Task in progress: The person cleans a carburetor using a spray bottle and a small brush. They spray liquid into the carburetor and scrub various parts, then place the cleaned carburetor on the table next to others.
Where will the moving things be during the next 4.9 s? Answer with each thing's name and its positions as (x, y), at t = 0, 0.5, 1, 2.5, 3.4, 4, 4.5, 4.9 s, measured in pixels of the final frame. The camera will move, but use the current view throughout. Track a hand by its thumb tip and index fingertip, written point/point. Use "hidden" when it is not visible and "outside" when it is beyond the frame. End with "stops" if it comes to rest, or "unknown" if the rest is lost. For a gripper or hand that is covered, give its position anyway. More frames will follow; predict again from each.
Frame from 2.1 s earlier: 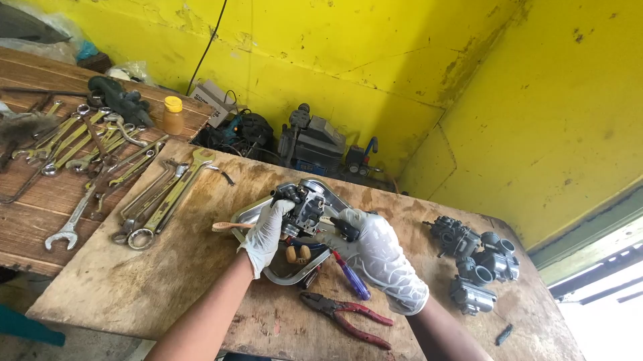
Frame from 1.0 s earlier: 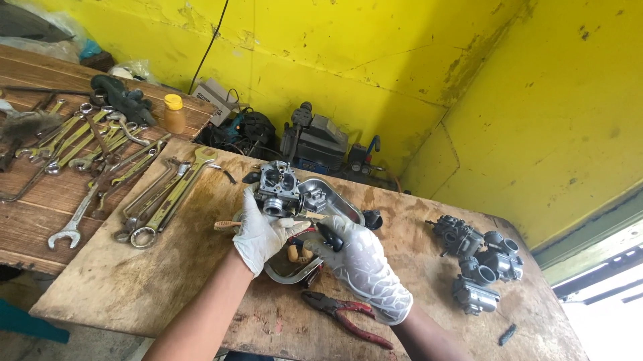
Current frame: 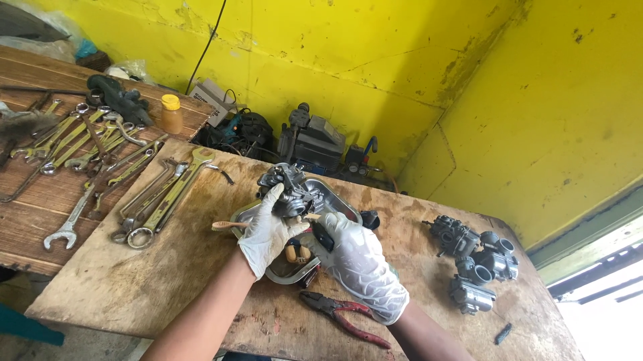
grey carburetor with black round cap: (291, 192) (290, 188) (292, 189) (303, 198) (310, 208) stops
clear spray bottle with black trigger head: (325, 240) (327, 237) (332, 233) (345, 238) (358, 249) (363, 250) (355, 253) (366, 253)
left hand: (279, 181)/(287, 199) (294, 184)/(290, 189) (305, 193)/(291, 197) (326, 219)/(309, 200) (321, 223)/(293, 198) (317, 225)/(297, 202) stops
right hand: (312, 252)/(320, 239) (308, 238)/(315, 231) (308, 237)/(315, 217) (327, 240)/(335, 230) (331, 249)/(335, 239) (338, 249)/(340, 237) (333, 254)/(335, 238) (342, 252)/(339, 237)

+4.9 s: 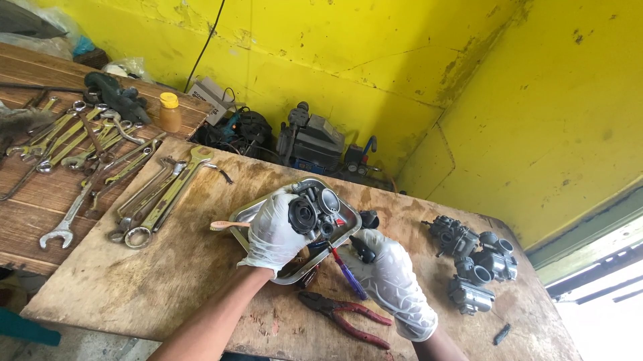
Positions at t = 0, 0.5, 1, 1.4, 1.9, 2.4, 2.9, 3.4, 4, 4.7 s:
grey carburetor with black round cap: (312, 210) (307, 206) (299, 200) (297, 196) (294, 193) (300, 197) (296, 194) (296, 196) (301, 199) (304, 202)
clear spray bottle with black trigger head: (365, 252) (415, 260) stops
dark-handled screwdriver: (306, 276) (306, 276) (306, 276) (306, 276) (306, 276) (317, 276) (326, 276) (357, 284) (356, 250) (357, 246)
left hand: (318, 227)/(297, 200) (315, 223)/(293, 198) (311, 217)/(285, 195) (316, 214)/(285, 201) (311, 212)/(280, 197) (317, 216)/(286, 202) (314, 214)/(288, 202) (314, 214)/(288, 200) (318, 219)/(287, 203) (321, 222)/(289, 205)
right hand: (340, 251)/(338, 236) (415, 221)/(428, 215) (415, 232)/(442, 218) (399, 295)/(402, 283) (296, 298)/(319, 267) (312, 274)/(325, 270) (328, 284)/(334, 283) (348, 279)/(351, 291) (349, 254)/(352, 241) (350, 244)/(351, 236)

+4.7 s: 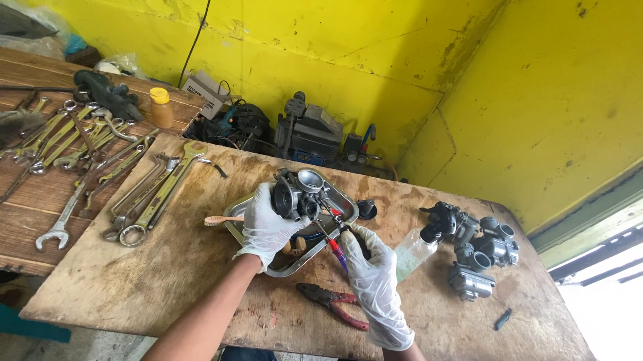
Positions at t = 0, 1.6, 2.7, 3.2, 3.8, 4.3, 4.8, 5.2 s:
grey carburetor with black round cap: (298, 195) (297, 196) (288, 193) (294, 195) (285, 190) (295, 196) (290, 193) (283, 187)
dark-handled screwdriver: (352, 237) (335, 231) (329, 223) (331, 228) (328, 229) (342, 238) (328, 225) (331, 215)
left hand: (315, 214)/(283, 198) (307, 212)/(279, 183) (299, 206)/(270, 180) (305, 200)/(285, 186) (293, 198)/(272, 180) (301, 212)/(274, 177) (299, 206)/(272, 179) (294, 200)/(268, 182)
right hand: (345, 236)/(347, 227) (339, 238)/(336, 255) (326, 234)/(323, 222) (329, 241)/(326, 227) (325, 250)/(325, 215) (340, 239)/(337, 244) (327, 236)/(328, 213) (331, 223)/(319, 206)

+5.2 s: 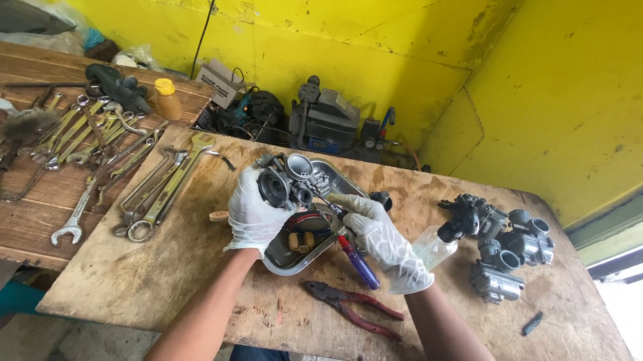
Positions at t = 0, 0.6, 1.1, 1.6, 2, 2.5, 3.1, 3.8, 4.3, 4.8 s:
grey carburetor with black round cap: (286, 182) (291, 184) (293, 186) (293, 186) (292, 187) (289, 185) (292, 187) (296, 188) (296, 191) (301, 192)
dark-handled screwdriver: (338, 211) (338, 216) (342, 219) (341, 220) (349, 230) (339, 226) (337, 230) (336, 227) (338, 225) (337, 231)
left hand: (299, 195)/(270, 177) (300, 196)/(273, 177) (305, 202)/(275, 182) (303, 203)/(275, 184) (307, 205)/(274, 172) (309, 204)/(272, 177) (302, 203)/(273, 176) (306, 197)/(281, 181) (308, 196)/(284, 182) (311, 195)/(288, 181)
right hand: (338, 220)/(326, 200) (330, 227)/(331, 197) (341, 227)/(339, 201) (341, 236)/(333, 217) (351, 235)/(339, 229) (342, 231)/(335, 230) (334, 239)/(329, 225) (332, 238)/(333, 235) (331, 231)/(333, 229) (329, 234)/(334, 235)

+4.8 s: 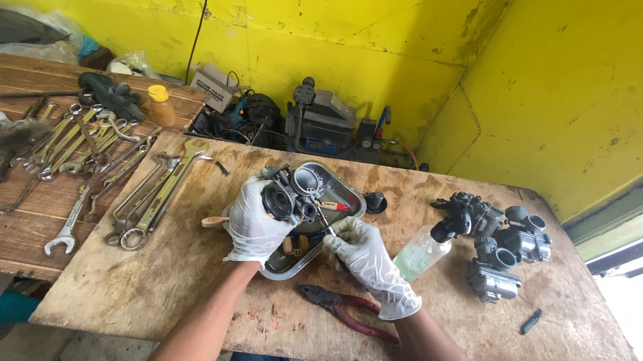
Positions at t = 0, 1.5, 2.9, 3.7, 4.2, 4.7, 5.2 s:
grey carburetor with black round cap: (292, 195) (294, 197) (302, 202) (303, 203) (304, 204) (301, 203) (306, 206)
left hand: (302, 197)/(278, 184) (303, 202)/(279, 185) (308, 207)/(283, 189) (308, 208)/(282, 187) (308, 209)/(283, 187) stops
right hand: (323, 236)/(328, 237) (328, 227)/(322, 222) (329, 233)/(327, 233) (326, 232)/(329, 226) (326, 230)/(329, 225) (331, 227)/(333, 225) (328, 220)/(328, 212)

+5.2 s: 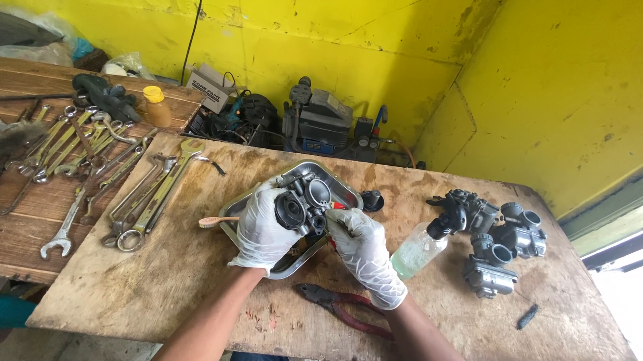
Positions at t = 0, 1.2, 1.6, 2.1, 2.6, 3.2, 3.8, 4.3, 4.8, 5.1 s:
grey carburetor with black round cap: (302, 205) (289, 193) (284, 190) (271, 184) (265, 179) (272, 181) (279, 187) (280, 188) stops
dark-handled screwdriver: (335, 223) (315, 270) (314, 276) (314, 276) (314, 276) hidden hidden hidden hidden hidden
blue and red handled screwdriver: hidden (334, 239) (335, 241) (325, 238) (324, 251) (322, 232) (321, 238) (320, 231) (315, 228) (318, 234)
left hand: (306, 211)/(279, 187) (297, 208)/(269, 180) (294, 208)/(262, 177) (288, 201)/(249, 171) (280, 196)/(248, 183) (288, 201)/(255, 189) (285, 200)/(260, 183) (296, 197)/(264, 181) (294, 206)/(263, 181) (296, 207)/(262, 180)
right hand: (324, 218)/(324, 210) (308, 277)/(319, 278) (313, 275)/(311, 271) (317, 248)/(304, 243) (309, 263)/(304, 259) (309, 248)/(307, 216) (309, 248)/(305, 224) (311, 239)/(308, 219) (315, 235)/(315, 240) (315, 242)/(315, 216)

